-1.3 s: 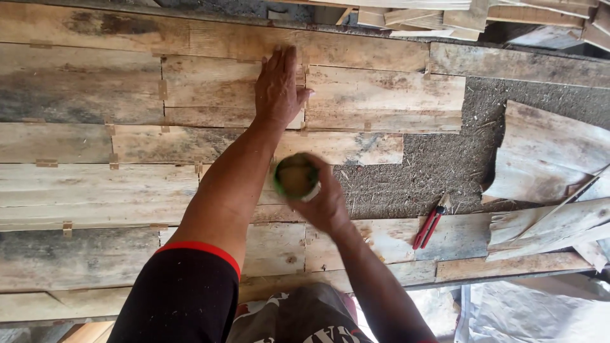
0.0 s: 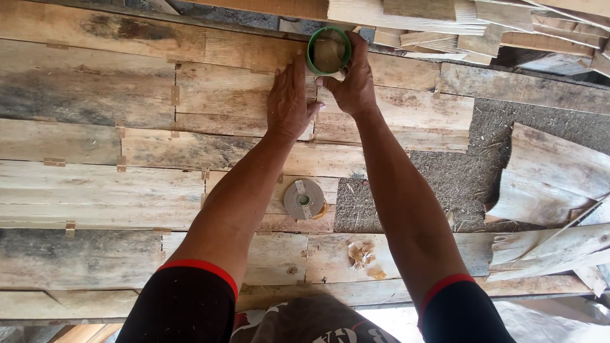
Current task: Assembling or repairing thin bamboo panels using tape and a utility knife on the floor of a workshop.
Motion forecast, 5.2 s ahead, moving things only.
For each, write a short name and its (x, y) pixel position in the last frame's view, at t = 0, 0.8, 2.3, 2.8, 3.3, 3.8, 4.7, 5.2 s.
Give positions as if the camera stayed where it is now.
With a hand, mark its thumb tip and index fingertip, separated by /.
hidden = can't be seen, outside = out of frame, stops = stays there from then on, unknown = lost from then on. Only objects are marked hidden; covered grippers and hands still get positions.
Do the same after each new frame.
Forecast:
left hand: (326, 107)/(298, 53) (325, 110)/(300, 60) (323, 118)/(315, 84) (320, 114)/(321, 84) (320, 113)/(314, 81) (322, 112)/(324, 86) (322, 112)/(322, 84) (322, 115)/(317, 79)
right hand: (315, 78)/(345, 32) (337, 92)/(352, 53) (329, 115)/(344, 84) stops

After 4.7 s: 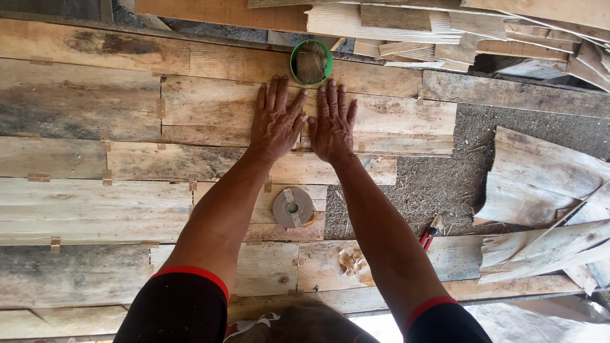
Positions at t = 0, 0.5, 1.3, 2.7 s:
left hand: (306, 114)/(304, 87) (306, 117)/(299, 83) (301, 113)/(290, 85) (229, 309)/(201, 282)
right hand: (310, 117)/(324, 86) (311, 116)/(324, 86) (311, 115)/(323, 84) (310, 278)/(320, 254)

